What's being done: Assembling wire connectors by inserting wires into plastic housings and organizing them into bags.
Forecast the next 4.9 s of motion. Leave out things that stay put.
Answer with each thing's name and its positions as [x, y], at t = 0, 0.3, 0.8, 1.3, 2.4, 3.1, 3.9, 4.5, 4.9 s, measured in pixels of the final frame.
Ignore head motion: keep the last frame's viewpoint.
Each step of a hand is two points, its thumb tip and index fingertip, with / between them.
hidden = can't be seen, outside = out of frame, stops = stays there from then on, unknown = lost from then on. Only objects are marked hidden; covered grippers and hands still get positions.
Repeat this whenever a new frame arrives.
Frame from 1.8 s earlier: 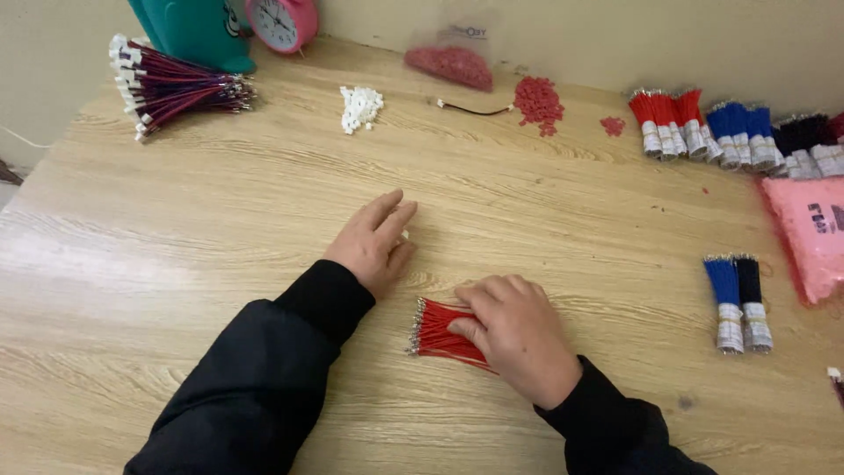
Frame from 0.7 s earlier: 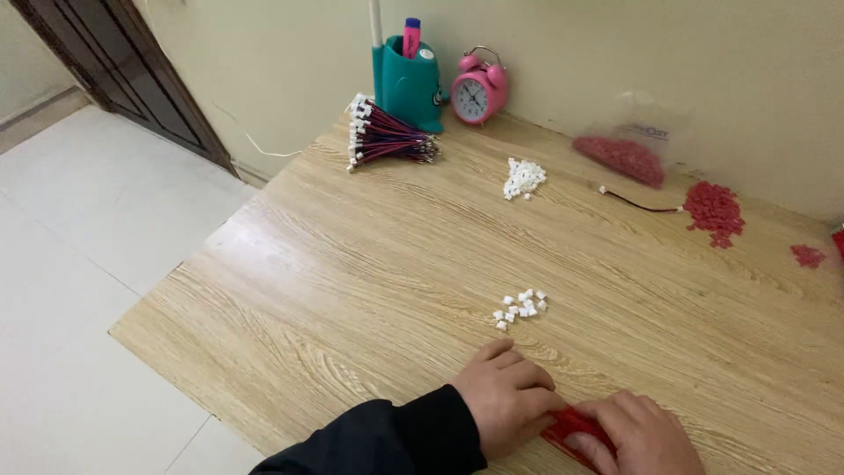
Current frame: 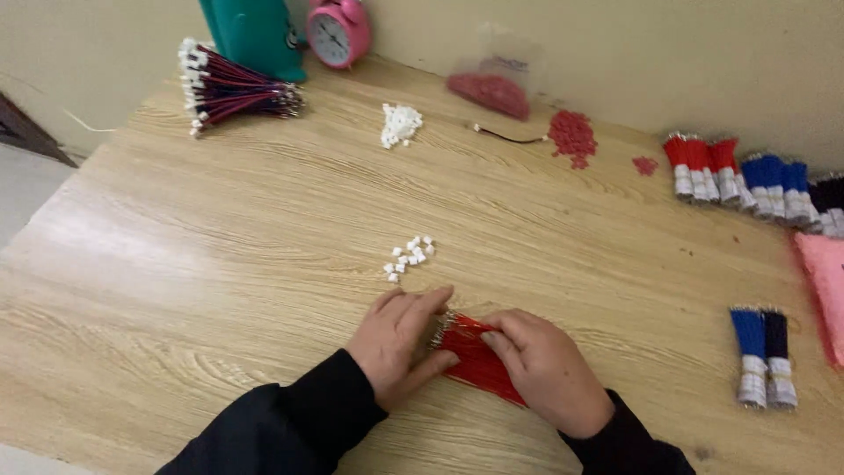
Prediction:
large bundle of red wires: [480, 359] [479, 363] [481, 365] [479, 379] [469, 384] stops
small bunch of red wires: [472, 325] [479, 337] [494, 312] [563, 268] [512, 243] [513, 242] [516, 241] [515, 224] [511, 227]
left hand: [456, 357]/[448, 289] [467, 358]/[458, 291] [459, 343]/[461, 301] [490, 469]/[489, 361] [424, 249]/[427, 228] [426, 253]/[426, 246] [449, 233]/[455, 216] [478, 229]/[480, 234] [469, 235]/[473, 234]
right hand: [486, 334]/[472, 329] [482, 342]/[480, 344] [495, 323]/[486, 326] [567, 282]/[548, 283] [496, 248]/[490, 250] [494, 244]/[485, 245] [498, 246]/[490, 247] [492, 231]/[498, 236] [488, 234]/[485, 237]

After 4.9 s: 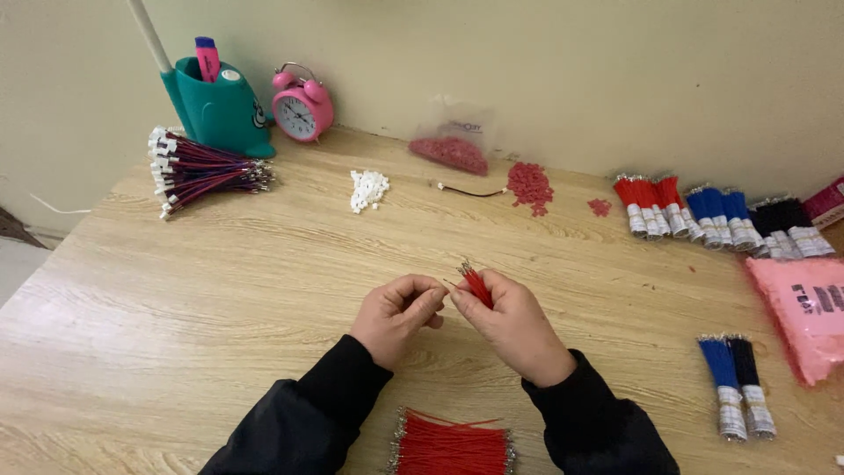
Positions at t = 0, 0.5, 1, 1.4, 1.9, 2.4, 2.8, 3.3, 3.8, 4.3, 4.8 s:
small bunch of red wires: [477, 284] [481, 284] [481, 287] [479, 289] [468, 294] [540, 251] [484, 267] [458, 290] [460, 296] [460, 288] [466, 288]
single red wire: [454, 286] [451, 289] [454, 293] [453, 294] [467, 307] [478, 316] stops
left hand: [440, 293]/[444, 291] [424, 280]/[437, 275] [426, 283]/[442, 277] [429, 286]/[443, 277] [437, 292]/[445, 284] [443, 308]/[446, 301] [383, 273]/[383, 259] [402, 324]/[404, 312] [430, 299]/[433, 287] [431, 296]/[435, 292] [428, 292]/[436, 285]
right hand: [456, 292]/[454, 295] [459, 286]/[454, 292] [455, 292]/[459, 297] [456, 293]/[459, 299] [452, 298]/[455, 306] [529, 247]/[520, 255] [479, 269]/[473, 281] [451, 295]/[447, 298] [446, 303]/[444, 305] [445, 291]/[445, 303] [448, 293]/[447, 297]

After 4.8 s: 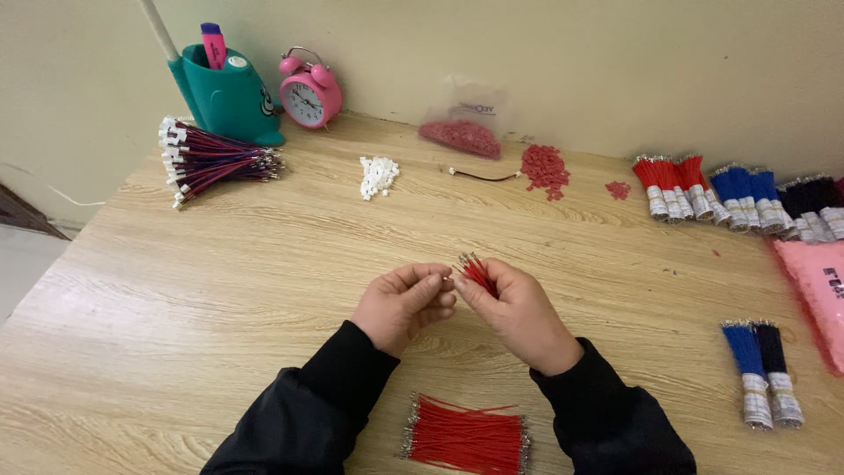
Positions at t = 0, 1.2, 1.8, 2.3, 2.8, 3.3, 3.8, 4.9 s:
small bunch of red wires: [477, 274] [478, 278] [478, 280] [469, 288] [476, 280] [471, 286] [551, 236] [470, 310]
white connector housing: [444, 278] [441, 275] [444, 278] [446, 280] [444, 277] [447, 281] [445, 285] [440, 297]
single red wire: hidden [457, 276] [460, 280] [459, 281] [458, 281] [478, 284] [494, 286] hidden
left hand: [438, 279]/[447, 273] [431, 271]/[439, 266] [435, 274]/[442, 268] [437, 278]/[442, 270] [430, 269]/[442, 261] [441, 281]/[445, 270] [440, 283]/[444, 276] [399, 317]/[403, 296]
right hand: [459, 280]/[457, 284] [459, 283]/[463, 284] [461, 285]/[466, 284] [455, 296]/[458, 292] [462, 286]/[464, 281] [457, 293]/[462, 289] [534, 240]/[526, 245] [458, 319]/[455, 314]

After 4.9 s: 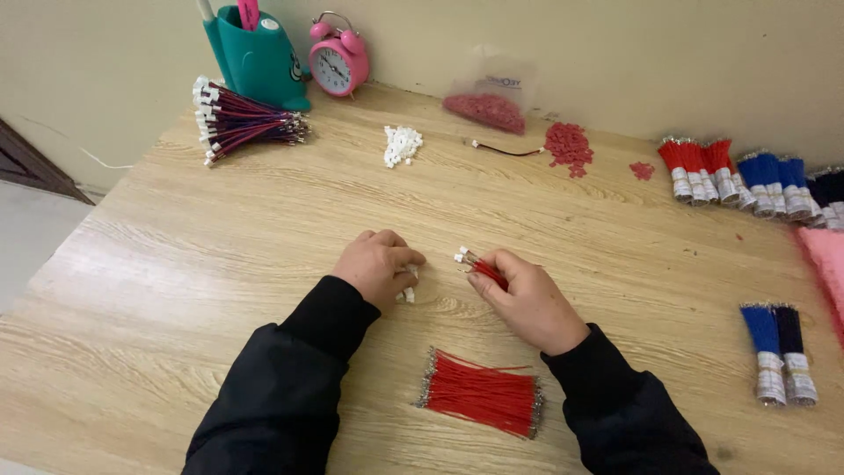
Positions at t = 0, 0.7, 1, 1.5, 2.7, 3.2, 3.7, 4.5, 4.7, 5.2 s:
small bunch of red wires: [488, 270] [499, 260] [498, 263] [505, 263] [499, 271] [495, 271] [484, 275] [511, 245] [489, 259] [487, 271]
single red wire: hidden hidden [477, 265] [480, 267] [486, 272] hidden hidden [493, 288] [493, 288] hidden
left hand: [416, 280]/[421, 261] [447, 253]/[446, 245] [458, 259]/[459, 246] [458, 268]/[462, 252] [460, 276]/[464, 263] [460, 271]/[463, 258] [464, 275]/[466, 264] [414, 305]/[414, 291] [420, 298]/[418, 285] [467, 278]/[467, 263]
right hand: [476, 278]/[473, 275] [484, 270]/[479, 268] [482, 269]/[476, 268] [486, 271]/[483, 266] [487, 277]/[491, 273] [481, 274]/[486, 277] [475, 279]/[479, 279] [504, 248]/[493, 245] [483, 258]/[476, 263] [475, 272]/[469, 278]

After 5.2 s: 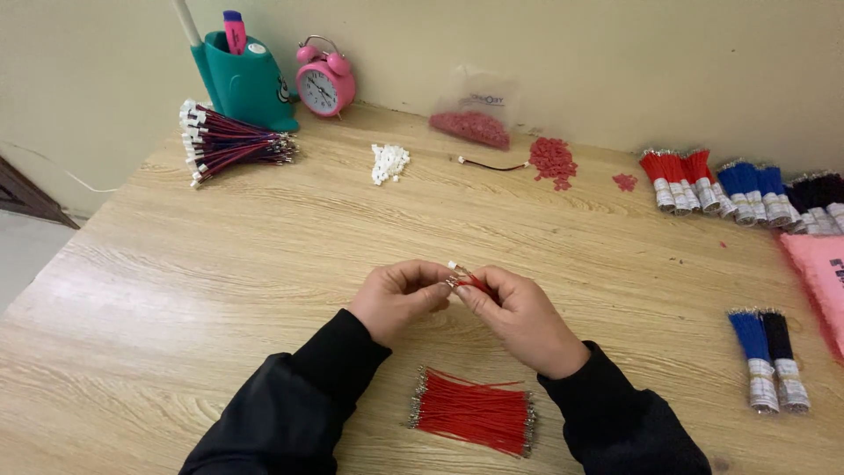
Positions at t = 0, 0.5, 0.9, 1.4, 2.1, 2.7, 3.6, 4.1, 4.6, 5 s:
small bunch of red wires: [472, 284] [483, 278] [488, 277] [485, 279] [481, 283] [474, 285] [476, 271] [474, 280] [471, 283] [488, 275]
single red wire: hidden [461, 280] [462, 283] [461, 281] [460, 284] [462, 290] [465, 300] stops
left hand: [453, 291]/[454, 277] [452, 285]/[455, 274] [444, 284]/[451, 271] [443, 283]/[450, 271] [446, 283]/[453, 270] [448, 286]/[451, 273] [441, 277]/[445, 265] [452, 279]/[455, 279] [455, 282]/[457, 280] [448, 279]/[456, 276]
right hand: [461, 285]/[455, 292] [463, 284]/[459, 285] [469, 288]/[468, 285] [472, 286]/[466, 292] [472, 291]/[474, 296] [466, 290]/[462, 292] [473, 277]/[466, 282] [467, 283]/[463, 289] [462, 285]/[460, 294] [471, 282]/[466, 281]

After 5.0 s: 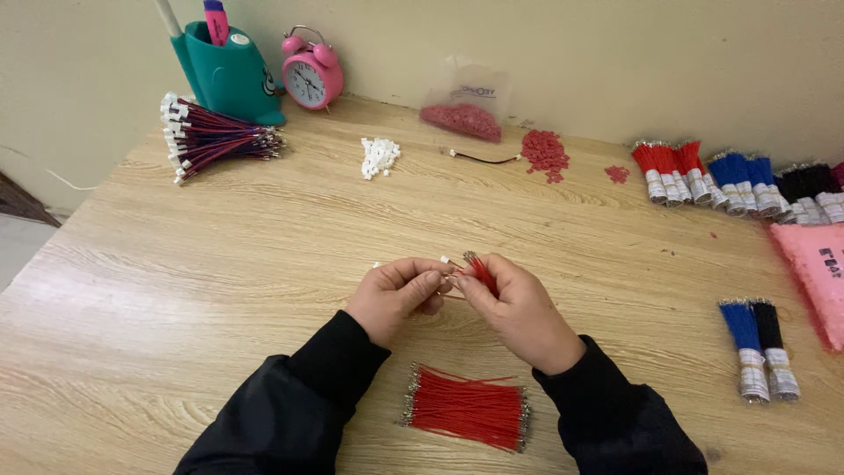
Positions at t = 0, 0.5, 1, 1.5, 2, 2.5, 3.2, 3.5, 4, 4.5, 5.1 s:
small bunch of red wires: [481, 270] [482, 272] [481, 274] [478, 275] [480, 274] [481, 274] [473, 279] [468, 282] [474, 279] [511, 247] [466, 285]
single red wire: [458, 274] [456, 277] [457, 277] [456, 278] [456, 278] [457, 278] hidden hidden hidden [482, 304] hidden
left hand: [441, 275]/[449, 271] [435, 271]/[445, 270] [435, 271]/[445, 268] [439, 273]/[446, 268] [435, 270]/[445, 266] [436, 269]/[445, 267] [441, 270]/[446, 265] [441, 272]/[442, 267] [433, 286]/[439, 276] [438, 291]/[443, 282] [376, 279]/[382, 258]
right hand: [464, 277]/[460, 277] [459, 286]/[457, 283] [457, 287]/[457, 283] [455, 288]/[460, 290] [458, 284]/[457, 285] [461, 284]/[457, 282] [455, 286]/[458, 287] [452, 285]/[452, 280] [463, 284]/[465, 286] [498, 242]/[494, 254] [468, 296]/[467, 293]

